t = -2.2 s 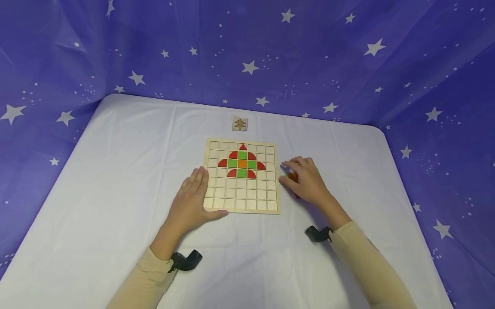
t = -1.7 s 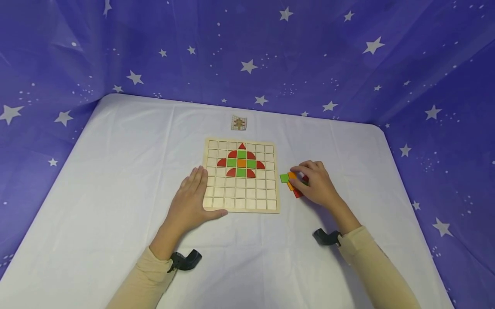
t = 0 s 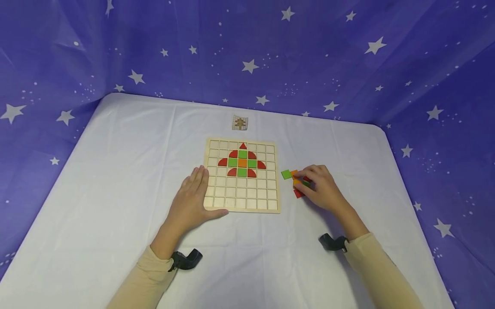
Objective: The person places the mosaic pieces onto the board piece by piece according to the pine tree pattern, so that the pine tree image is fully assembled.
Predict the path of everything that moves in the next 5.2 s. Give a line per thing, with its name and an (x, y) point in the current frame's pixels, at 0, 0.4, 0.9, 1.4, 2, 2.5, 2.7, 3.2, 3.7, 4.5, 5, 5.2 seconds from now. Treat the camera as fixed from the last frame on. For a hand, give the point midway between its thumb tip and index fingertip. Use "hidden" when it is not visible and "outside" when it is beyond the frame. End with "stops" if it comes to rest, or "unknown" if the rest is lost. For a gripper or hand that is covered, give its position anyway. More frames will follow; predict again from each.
red quarter-circle tile: (299, 194) (300, 192) (296, 194) (295, 196) (294, 196) (292, 196) (293, 195) (273, 184) (232, 185) (221, 185) (221, 181) (230, 167)
right hand: (294, 182) (298, 195) (296, 197) (294, 198) (293, 200) (291, 200) (292, 198) (271, 187) (231, 186) (218, 188) (219, 182) (227, 169)

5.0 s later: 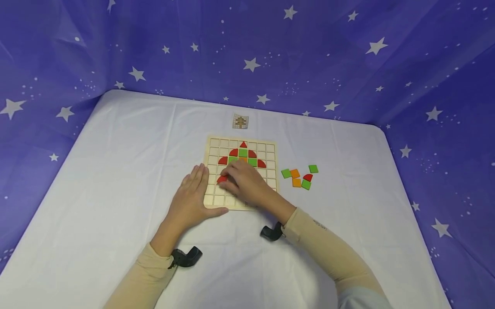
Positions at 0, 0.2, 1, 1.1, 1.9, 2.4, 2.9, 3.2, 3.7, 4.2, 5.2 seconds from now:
red quarter-circle tile: (222, 179) (231, 165) (221, 181) stops
right hand: (220, 180) (228, 168) (218, 182) (218, 182) (218, 181) (218, 180) (218, 181) (220, 179) (229, 175) (277, 169) (309, 186)

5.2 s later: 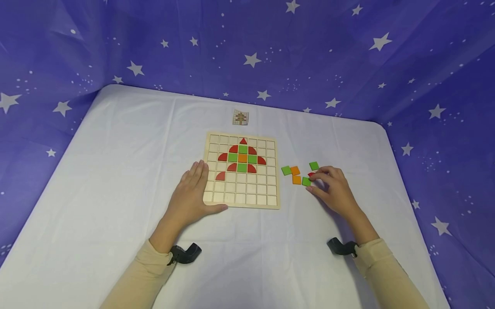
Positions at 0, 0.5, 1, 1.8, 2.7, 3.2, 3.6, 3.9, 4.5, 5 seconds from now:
green square tile: (306, 181) (307, 180) (302, 176) (249, 179) (231, 180) stops
right hand: (309, 184) (307, 183) (302, 180) (248, 181) (229, 182) (229, 180) (229, 180) (230, 179) (231, 179) (248, 174)

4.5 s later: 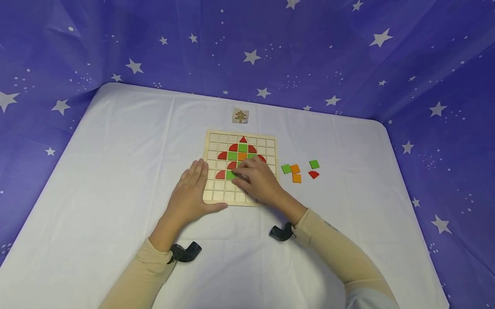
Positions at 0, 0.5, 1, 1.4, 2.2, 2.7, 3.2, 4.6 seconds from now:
orange square tile: (297, 178) (297, 178) (297, 178) (297, 178) (297, 179) (297, 179) (283, 173) (241, 178)
right hand: (231, 177) (248, 173) (292, 174) (297, 180) (294, 181) (294, 181) (280, 176) (237, 180)

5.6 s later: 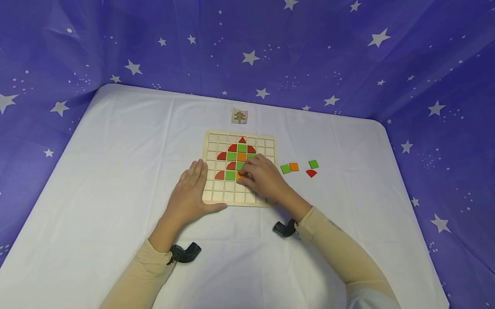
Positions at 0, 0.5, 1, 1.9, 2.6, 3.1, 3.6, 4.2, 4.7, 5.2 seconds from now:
green square tile: (285, 169) (285, 169) (285, 169) (286, 169) (276, 169) (255, 176) (252, 180) (252, 178) stops
right hand: (237, 180) (238, 180) (270, 170) (286, 169) (275, 171) (254, 180) stops

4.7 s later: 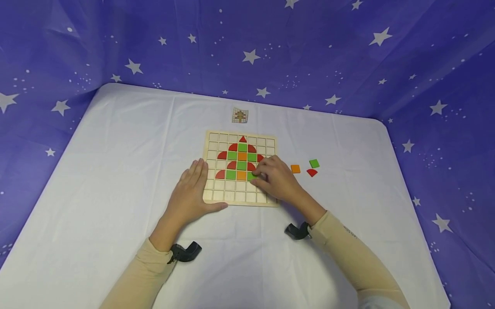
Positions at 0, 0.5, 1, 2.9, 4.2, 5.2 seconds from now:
red quarter-circle tile: (312, 173) (312, 173) (312, 173) (311, 173) (264, 178) (262, 177)
right hand: (251, 180) (251, 180) (257, 176) (310, 175) (260, 181) (258, 181)

